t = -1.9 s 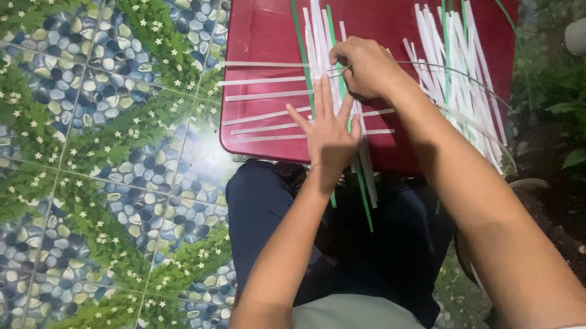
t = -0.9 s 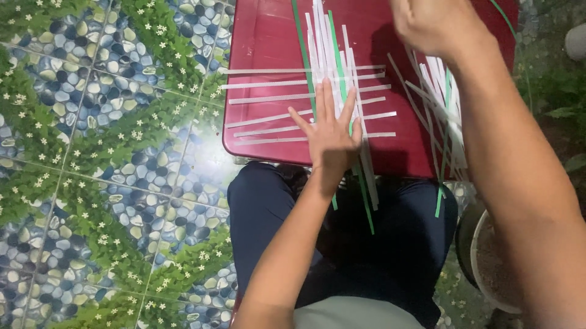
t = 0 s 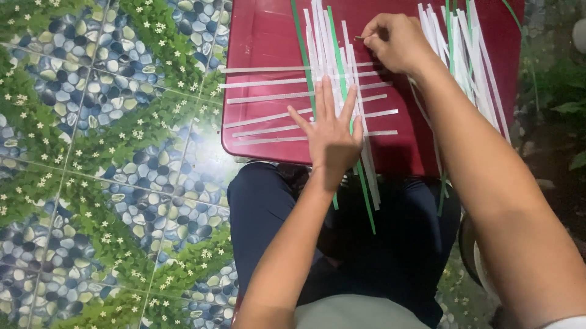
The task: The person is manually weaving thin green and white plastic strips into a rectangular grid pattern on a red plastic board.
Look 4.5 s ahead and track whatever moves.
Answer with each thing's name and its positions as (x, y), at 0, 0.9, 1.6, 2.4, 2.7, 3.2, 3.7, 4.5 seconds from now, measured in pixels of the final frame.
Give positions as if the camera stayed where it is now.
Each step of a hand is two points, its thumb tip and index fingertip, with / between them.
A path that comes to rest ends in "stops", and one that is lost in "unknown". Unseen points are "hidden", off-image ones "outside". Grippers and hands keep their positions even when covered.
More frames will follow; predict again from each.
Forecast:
green plastic strip: (361, 37) (464, 46) (479, 111) (491, 145) (495, 133) (390, 18) (448, 57) (453, 59)
left hand: (359, 116)/(355, 83) (362, 113)/(354, 81) (364, 98)/(339, 65) (365, 86)/(358, 53) (361, 89)/(360, 57) (360, 90)/(362, 59) stops
right hand: (367, 38)/(365, 39) (363, 36)/(358, 40) (374, 126)/(366, 97) (393, 74)/(393, 82) (401, 28)/(392, 41) (396, 22)/(385, 26) (368, 42)/(365, 46) (365, 51)/(361, 53)

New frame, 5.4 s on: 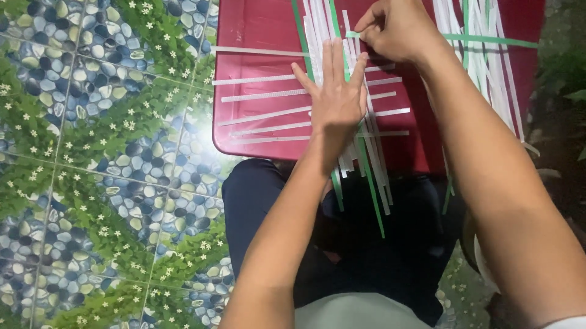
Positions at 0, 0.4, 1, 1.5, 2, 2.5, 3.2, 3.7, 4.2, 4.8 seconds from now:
green plastic strip: (451, 37) (447, 34) (450, 37) (454, 56) (447, 54) (449, 58) (486, 79) (529, 92) outside (483, 181)
woven green and white strip grid: (336, 98) (336, 98) (336, 98) (336, 98) (336, 98) (336, 98) (336, 98) (336, 98) (342, 108) (342, 106)
left hand: (364, 86)/(366, 52) (364, 86)/(365, 51) (365, 87)/(365, 50) (364, 85)/(364, 53) (364, 84)/(360, 59) (359, 80)/(360, 70) (364, 84)/(364, 53) (360, 81)/(367, 48) (370, 73)/(375, 35) (356, 122)/(356, 89)
right hand: (367, 30)/(359, 32) (369, 31)/(358, 33) (371, 33)/(359, 39) (368, 34)/(360, 33) (357, 36)/(346, 30) (354, 46)/(349, 36) (366, 39)/(354, 28) unknown

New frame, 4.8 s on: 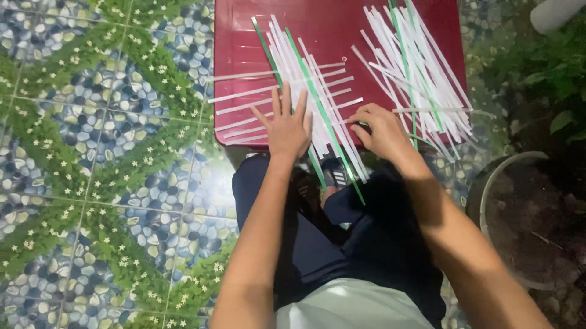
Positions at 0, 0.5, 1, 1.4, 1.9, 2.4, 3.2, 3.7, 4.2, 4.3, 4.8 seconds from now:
green plastic strip: (417, 138) (405, 136) (395, 134) (388, 132) (383, 134) (385, 135) (403, 175) (498, 164) (441, 258) (429, 274) (455, 194)
left hand: (310, 111)/(306, 88) (308, 119)/(307, 96) (306, 120)/(305, 96) (305, 120)/(305, 97) (305, 120)/(304, 96) (305, 120)/(304, 97) (314, 124)/(307, 95) (335, 131)/(326, 104) (336, 133)/(328, 106) (336, 132)/(327, 105) (327, 128)/(328, 105)
right hand: (353, 127)/(350, 121) (347, 122)/(346, 118) (341, 119)/(343, 115) (328, 115)/(328, 107) (327, 116)/(327, 106) (327, 118)/(327, 107) (385, 91)/(378, 80) outside/(573, 152) (443, 172)/(434, 153) (406, 184)/(406, 167) (469, 170)/(456, 161)

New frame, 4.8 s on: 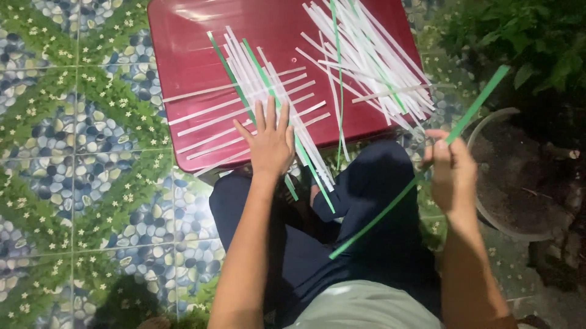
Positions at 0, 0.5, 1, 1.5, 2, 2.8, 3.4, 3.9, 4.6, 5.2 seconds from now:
green plastic strip: (427, 170) (444, 145) (431, 122) (358, 170) (395, 66) (345, 54) stops
white plastic strip: (334, 96) (334, 96) (334, 96) (334, 96) (334, 96) (334, 96) (334, 96) (346, 90) (337, 100) (346, 96)
left hand: (290, 126)/(286, 101) (288, 123)/(282, 98) (321, 186)/(316, 160) (388, 281)/(383, 279) (296, 216)/(301, 213) (302, 222)/(306, 222) (304, 221)/(307, 223) (279, 194)/(280, 184) (284, 138)/(282, 115) (279, 132)/(270, 108)
right hand: (437, 142)/(424, 134) (471, 107)/(453, 90) (441, 104)/(423, 97) (360, 201)/(353, 215) (391, 75)/(395, 57) (335, 116)/(348, 115) (345, 105)/(349, 101) (347, 98)/(349, 100) (338, 102)/(340, 99) (348, 98)/(348, 95)

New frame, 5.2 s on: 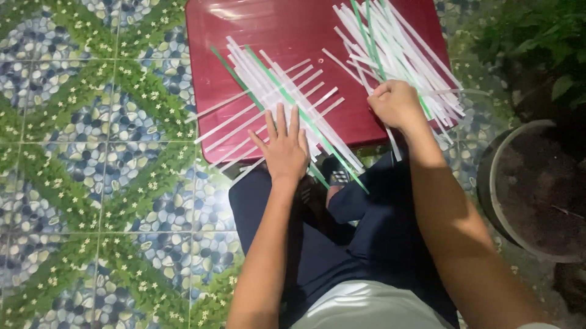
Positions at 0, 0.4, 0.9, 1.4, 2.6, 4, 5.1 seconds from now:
woven green and white strip grid: (279, 104) (270, 97) (269, 101) (271, 111) (254, 120) stops
white plastic strip: (374, 98) (408, 108) (515, 64) (411, 122) (349, 193) (345, 193) (371, 176)
left hand: (302, 130)/(296, 106) (300, 120)/(284, 99) (311, 110)/(276, 102) (297, 107)/(270, 97) (253, 115)/(235, 99) stops
right hand: (374, 100)/(373, 97) (399, 97)/(386, 86) (460, 64)/(457, 54) (399, 120)/(394, 133) (347, 187)/(340, 169) (344, 185)/(343, 170) (364, 152)/(362, 148)

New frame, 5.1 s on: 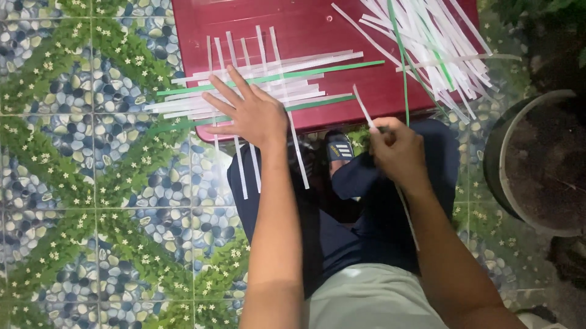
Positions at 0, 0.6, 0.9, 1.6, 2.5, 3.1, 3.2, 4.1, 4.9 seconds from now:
white plastic strip: (390, 164) (369, 105) (376, 101) (363, 85) (334, 144) (334, 167) (332, 165) (329, 167) (324, 164)
left hand: (250, 87)/(228, 68) (251, 86)/(229, 66) (250, 86)/(230, 66) (251, 84)/(226, 65) (250, 86)/(225, 67) (250, 86)/(226, 67) (250, 86)/(225, 67) (327, 116)/(327, 91) (273, 81)/(270, 52)
right hand: (376, 130)/(374, 125) (338, 107)/(339, 99) (336, 105)/(340, 99) (332, 103)/(335, 104) (348, 106)/(320, 101) (315, 130)/(302, 147) (317, 129)/(303, 145) (319, 129)/(312, 150) (310, 126)/(299, 146)

